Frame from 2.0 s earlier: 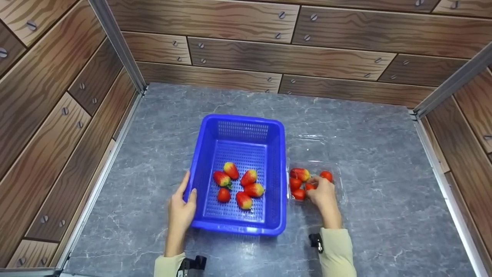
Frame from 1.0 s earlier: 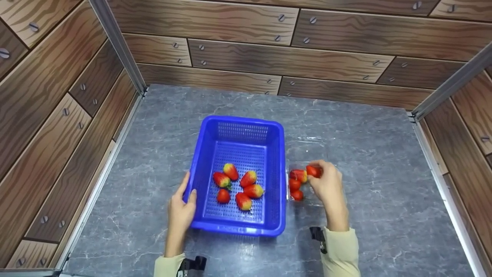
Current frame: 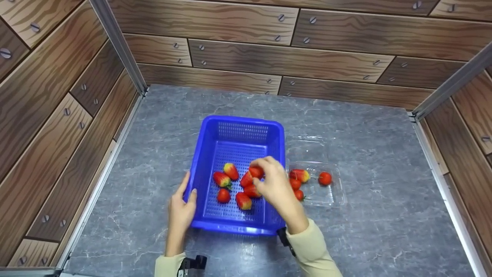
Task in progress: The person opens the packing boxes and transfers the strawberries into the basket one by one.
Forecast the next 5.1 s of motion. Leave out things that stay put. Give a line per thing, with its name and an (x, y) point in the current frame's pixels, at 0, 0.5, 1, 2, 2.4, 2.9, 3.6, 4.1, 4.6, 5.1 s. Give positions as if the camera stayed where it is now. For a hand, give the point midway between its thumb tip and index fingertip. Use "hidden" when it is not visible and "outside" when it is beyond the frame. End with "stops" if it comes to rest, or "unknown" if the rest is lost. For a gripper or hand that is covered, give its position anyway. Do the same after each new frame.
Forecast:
small red strawberry: (256, 172) (234, 184) (230, 197) (232, 210) (232, 212) stops
right hand: (260, 175) (240, 188) (239, 201) (240, 212) (239, 210) (248, 193) (285, 165) (301, 169) (302, 176) (300, 180)

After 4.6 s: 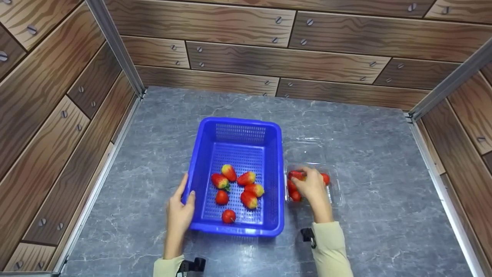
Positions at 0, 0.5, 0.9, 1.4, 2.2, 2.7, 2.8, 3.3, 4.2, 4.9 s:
small red strawberry: (292, 185) (292, 185) (292, 184) (293, 184) (295, 182) (295, 175) (295, 172) (288, 166) (257, 190) (254, 212)
right hand: (300, 177) (298, 181) (298, 186) (298, 187) (300, 185) (300, 177) (299, 175) (292, 168) (261, 195) (263, 215)

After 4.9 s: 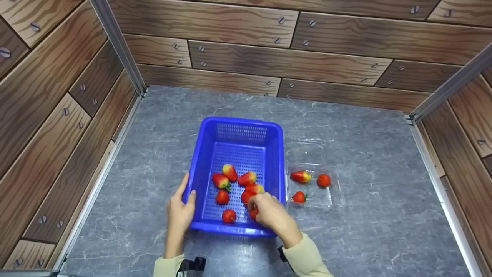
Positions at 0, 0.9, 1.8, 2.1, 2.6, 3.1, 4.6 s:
right hand: (263, 215) (259, 217) (258, 198) (268, 182) (295, 169) (308, 181) (302, 194)

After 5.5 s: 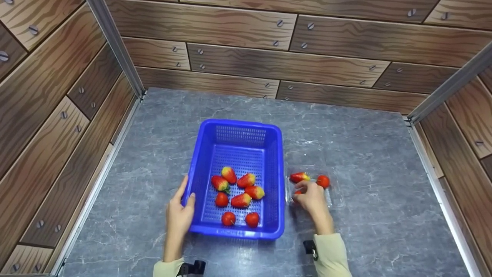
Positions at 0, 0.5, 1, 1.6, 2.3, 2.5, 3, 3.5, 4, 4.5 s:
small red strawberry: (299, 193) (299, 190) (301, 181) (299, 173) (258, 183) (244, 187) (224, 208) (220, 212) (215, 217) (213, 217)
right hand: (301, 194) (301, 190) (302, 181) (301, 172) (260, 182) (246, 189) (227, 209) (227, 214) stops

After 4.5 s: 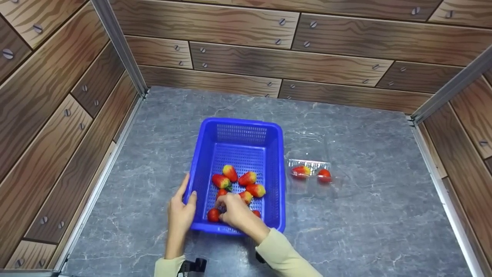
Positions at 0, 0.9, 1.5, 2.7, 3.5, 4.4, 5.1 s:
long red and yellow strawberry: (301, 172) (301, 172) hidden (299, 175) (296, 183) (299, 163) (285, 151)
right hand: (227, 214) (242, 180) (287, 155) (302, 177) (300, 186) (303, 166) (288, 154)

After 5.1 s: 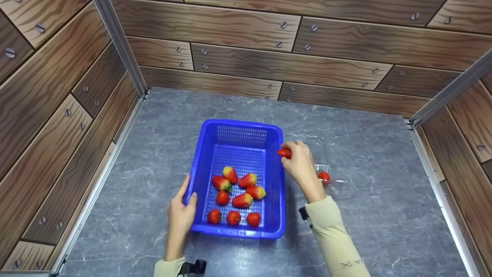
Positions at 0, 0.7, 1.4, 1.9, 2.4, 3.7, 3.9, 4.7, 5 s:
long red and yellow strawberry: (286, 153) (253, 148) (243, 164) (242, 166) (245, 170) stops
right hand: (289, 156) (258, 153) (249, 169) (248, 171) (248, 168) (302, 143) (313, 152) (320, 173) (319, 178)

